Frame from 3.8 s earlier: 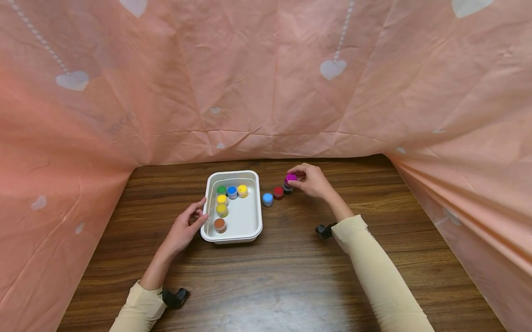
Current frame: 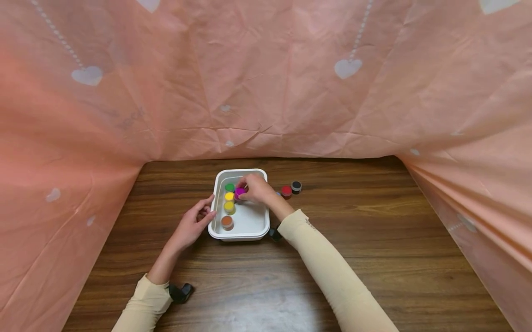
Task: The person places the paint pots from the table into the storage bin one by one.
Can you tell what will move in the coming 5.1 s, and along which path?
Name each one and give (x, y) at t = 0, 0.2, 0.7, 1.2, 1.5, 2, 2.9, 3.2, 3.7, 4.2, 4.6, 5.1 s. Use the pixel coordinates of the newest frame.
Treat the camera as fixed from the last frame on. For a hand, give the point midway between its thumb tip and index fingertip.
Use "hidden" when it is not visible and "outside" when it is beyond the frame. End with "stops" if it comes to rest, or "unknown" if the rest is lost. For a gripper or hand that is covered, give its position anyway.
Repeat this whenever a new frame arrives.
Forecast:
right hand: (242, 193) (243, 193) (243, 193) (243, 194) (242, 195) (241, 197) (242, 198) (243, 194) (267, 180) (296, 177) (301, 178) (302, 182)

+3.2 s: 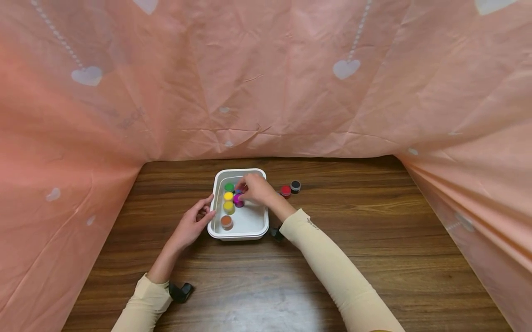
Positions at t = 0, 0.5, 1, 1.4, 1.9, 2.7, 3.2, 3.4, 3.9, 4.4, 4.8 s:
black paint pot: (295, 186) (295, 186) (295, 186) (295, 186) (295, 186) (295, 185) (297, 186) (297, 185) (293, 179) (279, 176) (263, 180)
right hand: (243, 194) (266, 181) (295, 177) (300, 178) (301, 182) (299, 184) (301, 185) (301, 183) (297, 178) (283, 174) (267, 179)

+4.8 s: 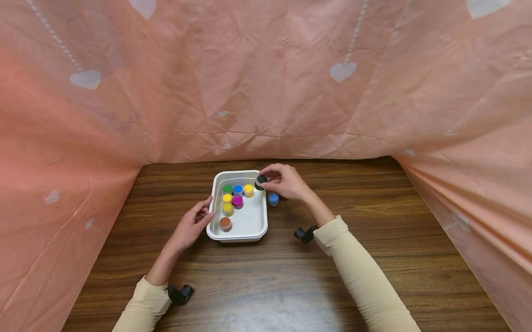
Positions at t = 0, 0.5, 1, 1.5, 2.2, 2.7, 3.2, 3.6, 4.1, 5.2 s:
black paint pot: (261, 182) (246, 192) (235, 203) (234, 209) (233, 214) stops
right hand: (266, 181) (250, 193) (239, 203) (238, 209) (237, 214) (238, 215) (240, 207) (261, 185) (281, 182) (287, 191)

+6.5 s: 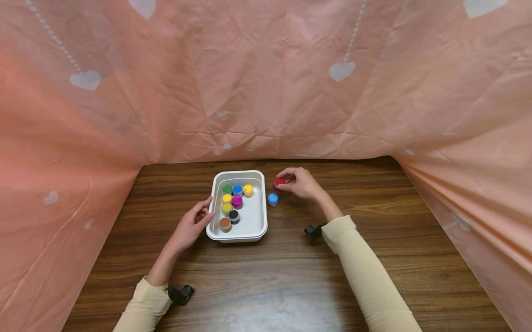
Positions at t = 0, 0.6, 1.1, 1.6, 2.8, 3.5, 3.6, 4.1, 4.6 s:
red paint pot: (279, 184) (271, 179) (262, 184) (256, 187) (250, 193) (249, 197) (249, 197) (250, 200) (251, 201)
right hand: (282, 183) (274, 179) (264, 183) (259, 185) (253, 192) (250, 197) stops

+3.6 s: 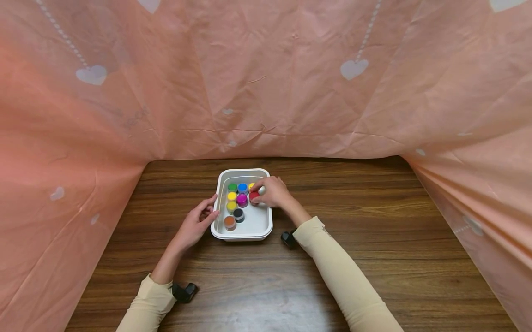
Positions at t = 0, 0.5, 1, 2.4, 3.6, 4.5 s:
right hand: (256, 197) (257, 199) (256, 198) (281, 189) (282, 198) (281, 193)

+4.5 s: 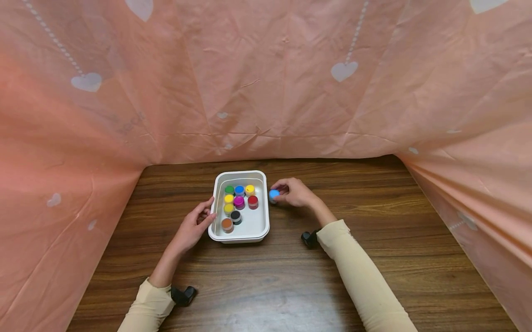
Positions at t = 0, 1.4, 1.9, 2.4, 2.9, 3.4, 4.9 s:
light blue paint pot: (274, 196) (268, 188) (254, 196) (248, 199) (250, 204) (248, 207) (249, 213)
right hand: (277, 194) (270, 185) (258, 194) (252, 198) (253, 203) (251, 206) (252, 213)

